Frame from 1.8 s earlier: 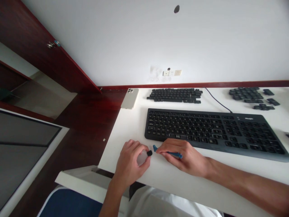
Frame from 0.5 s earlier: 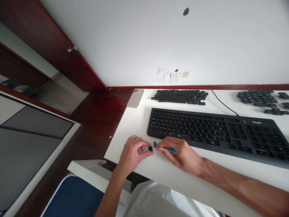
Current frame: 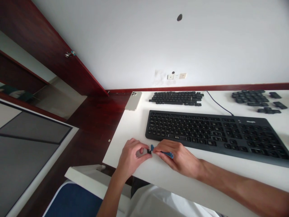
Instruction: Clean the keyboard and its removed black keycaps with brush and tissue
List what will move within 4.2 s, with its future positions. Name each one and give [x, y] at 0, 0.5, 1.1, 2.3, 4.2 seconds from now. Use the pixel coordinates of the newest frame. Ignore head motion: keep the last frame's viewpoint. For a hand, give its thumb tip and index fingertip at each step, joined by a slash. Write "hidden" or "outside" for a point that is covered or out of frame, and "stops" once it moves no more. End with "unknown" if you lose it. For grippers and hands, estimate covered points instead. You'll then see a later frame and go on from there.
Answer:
small black keycap: [149, 151] [149, 151] [149, 151] [149, 151] [165, 100]
blue cleaning brush: [161, 151] [161, 153] [160, 154] [163, 154] [173, 155]
left hand: [150, 154]/[149, 150] [150, 154]/[149, 150] [150, 153]/[148, 150] [150, 153]/[148, 150] [163, 100]/[163, 96]
right hand: [158, 155]/[154, 155] [158, 156]/[153, 155] [158, 157]/[154, 157] [158, 158]/[154, 157] outside/[288, 102]

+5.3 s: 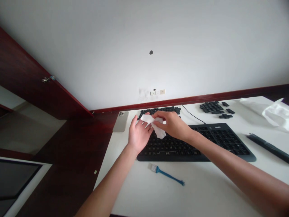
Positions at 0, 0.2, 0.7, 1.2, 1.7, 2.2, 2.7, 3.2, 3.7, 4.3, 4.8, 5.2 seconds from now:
white tissue: [155, 125] [157, 123] [157, 125] [155, 126] [154, 126] [159, 108] [152, 119] [152, 123] [153, 123] [155, 122] [156, 116] [152, 122]
left hand: [138, 114]/[149, 114] [148, 119]/[147, 117] [153, 123]/[153, 121] [153, 122]/[151, 119] [152, 122]/[150, 119] [147, 118]/[146, 116] [153, 122]/[151, 118] [152, 124]/[150, 119] [151, 125]/[150, 119] [152, 126]/[147, 116] [150, 123]/[149, 118] [150, 123]/[149, 119]
right hand: [155, 122]/[152, 121] [155, 116]/[152, 117] [155, 120]/[153, 119] [153, 119]/[153, 120] [153, 121]/[153, 120] [160, 108]/[162, 107] [153, 117]/[157, 116] [152, 120]/[152, 119] [154, 121]/[152, 120] [155, 117]/[155, 118] [160, 110]/[160, 112] [153, 118]/[153, 117]

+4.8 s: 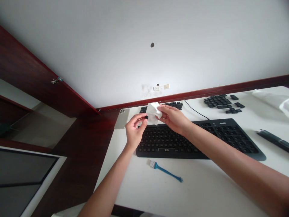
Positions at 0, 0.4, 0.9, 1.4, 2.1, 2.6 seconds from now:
white tissue: [154, 113] [149, 119] [155, 113] [150, 114] [149, 121] [150, 122]
left hand: [147, 120]/[146, 115] [148, 120]/[146, 116] [145, 118]/[143, 115] [141, 115]/[140, 115] [146, 120]/[143, 120] [147, 121]/[144, 121]
right hand: [157, 107]/[158, 108] [149, 115]/[150, 114] [157, 108]/[159, 107] [150, 114]/[151, 114] [151, 121]/[149, 121] [151, 123]/[150, 123]

